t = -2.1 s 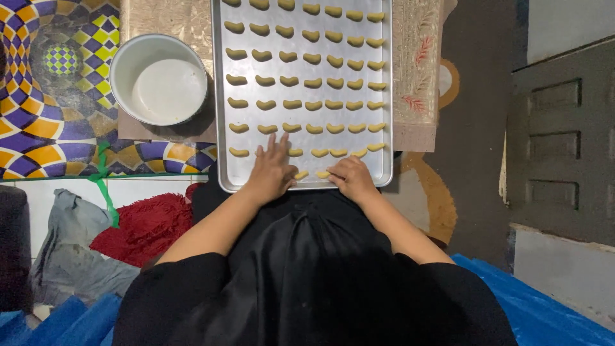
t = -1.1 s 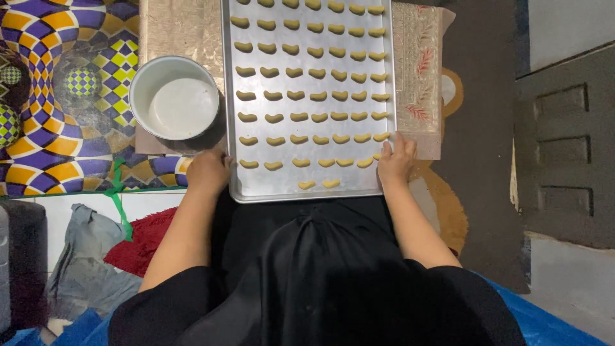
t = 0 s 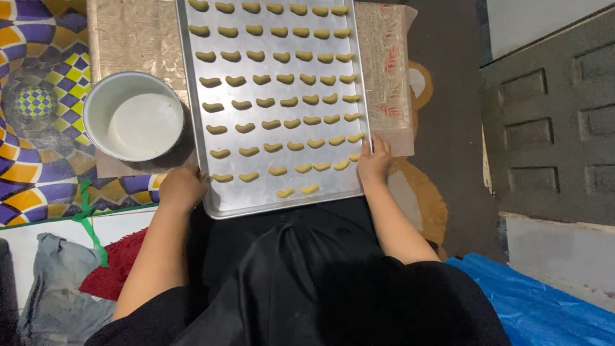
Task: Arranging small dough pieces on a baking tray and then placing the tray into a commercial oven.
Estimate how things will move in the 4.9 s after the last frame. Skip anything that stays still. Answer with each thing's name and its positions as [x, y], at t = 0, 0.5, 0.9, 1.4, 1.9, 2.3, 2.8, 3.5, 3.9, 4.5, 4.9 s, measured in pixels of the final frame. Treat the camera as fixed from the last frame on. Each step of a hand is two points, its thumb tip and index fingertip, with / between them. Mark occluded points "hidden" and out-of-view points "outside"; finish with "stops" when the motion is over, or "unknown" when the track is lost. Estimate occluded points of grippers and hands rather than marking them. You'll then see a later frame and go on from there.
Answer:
crescent-shaped dough piece: [332, 119] [332, 123] [309, 159] hidden hidden hidden hidden hidden hidden hidden [312, 170]
left hand: [204, 175]/[198, 178] [230, 173]/[213, 152] [285, 130]/[295, 130] [279, 136]/[329, 139] [271, 136]/[314, 138] [267, 137]/[312, 136] [282, 143]/[318, 139] [274, 144]/[318, 134] [278, 152]/[317, 134] [274, 145]/[322, 136] [271, 141]/[322, 135]
right hand: [365, 142]/[371, 136] [336, 129]/[334, 119] [311, 164]/[310, 151] [309, 169]/[302, 131] [273, 210]/[299, 140] [285, 200]/[307, 142] [292, 169]/[327, 123] [297, 155]/[334, 121] [303, 152]/[343, 116] [298, 168]/[339, 120] [308, 183]/[314, 172]

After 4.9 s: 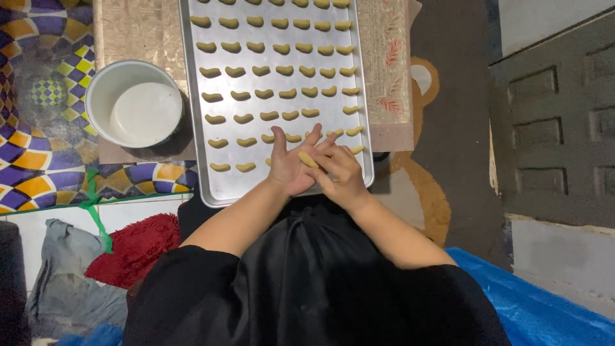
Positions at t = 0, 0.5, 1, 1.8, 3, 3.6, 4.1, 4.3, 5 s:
metal baking tray: [277, 86] [277, 86] [277, 86] [277, 86] [277, 86] [265, 73] [271, 77] [271, 81] [261, 70]
crescent-shaped dough piece: [307, 159] [303, 167] [317, 149] [329, 110] [329, 115] [319, 115] stops
left hand: [267, 128]/[319, 125] [277, 123]/[302, 125] [306, 124]/[310, 129] [318, 121]/[318, 114] [316, 122]/[322, 109] [198, 153]/[191, 145] [197, 157]/[193, 152] [202, 152]/[193, 148] [196, 137]/[189, 129]
right hand: [304, 170]/[309, 159] [304, 170]/[302, 164] [323, 152]/[320, 150] [333, 119]/[330, 109] [331, 123]/[328, 113] [345, 131]/[358, 115] [355, 126]/[360, 126] [354, 126]/[360, 128] [363, 99]/[363, 104]

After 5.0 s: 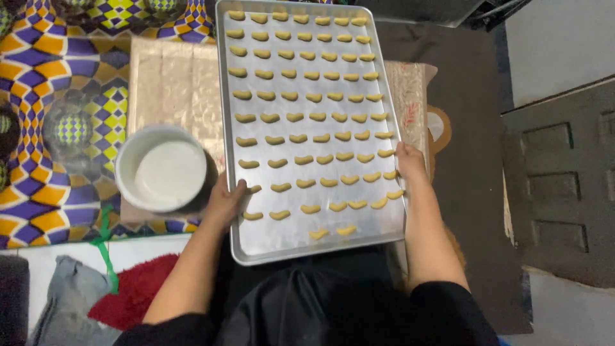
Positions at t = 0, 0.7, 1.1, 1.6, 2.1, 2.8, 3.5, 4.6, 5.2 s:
metal baking tray: [307, 123] [306, 116] [308, 117] [305, 121] [306, 119] [301, 113] [295, 108] [293, 114] [289, 127]
left hand: [245, 183]/[237, 175] [224, 183]/[211, 162] [222, 177]/[213, 153] [217, 177]/[209, 152] [215, 174]/[208, 151] [205, 166]/[198, 141] [195, 157]/[189, 133] [192, 150]/[184, 118] [196, 153]/[185, 122]
right hand: [398, 145]/[397, 149] [403, 147]/[398, 152] [402, 149]/[400, 154] [401, 148]/[399, 151] [403, 146]/[400, 149] [396, 151]/[394, 153] [383, 154]/[381, 158] [376, 153]/[376, 155] [384, 150]/[385, 153]

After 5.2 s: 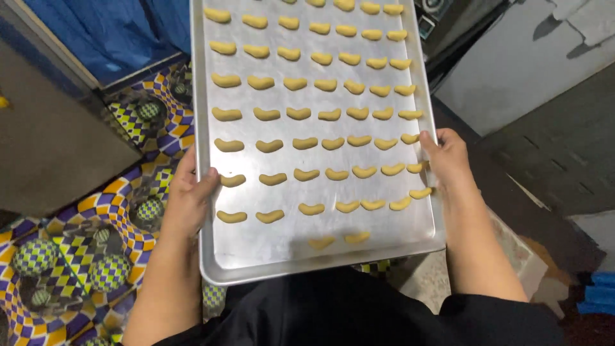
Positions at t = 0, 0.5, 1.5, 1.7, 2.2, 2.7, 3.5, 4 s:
metal baking tray: [313, 104] [308, 104] [288, 31] outside outside outside outside outside
left hand: [214, 168]/[199, 137] [213, 165]/[203, 138] [168, 77]/[152, 59] [226, 167]/[226, 151] [147, 35]/[155, 25] outside outside [164, 20]/[162, 23]
right hand: [425, 130]/[428, 134] [425, 132]/[429, 137] [412, 73]/[426, 68] [390, 153]/[382, 126] [319, 27]/[311, 24] outside outside [231, 27]/[238, 25]

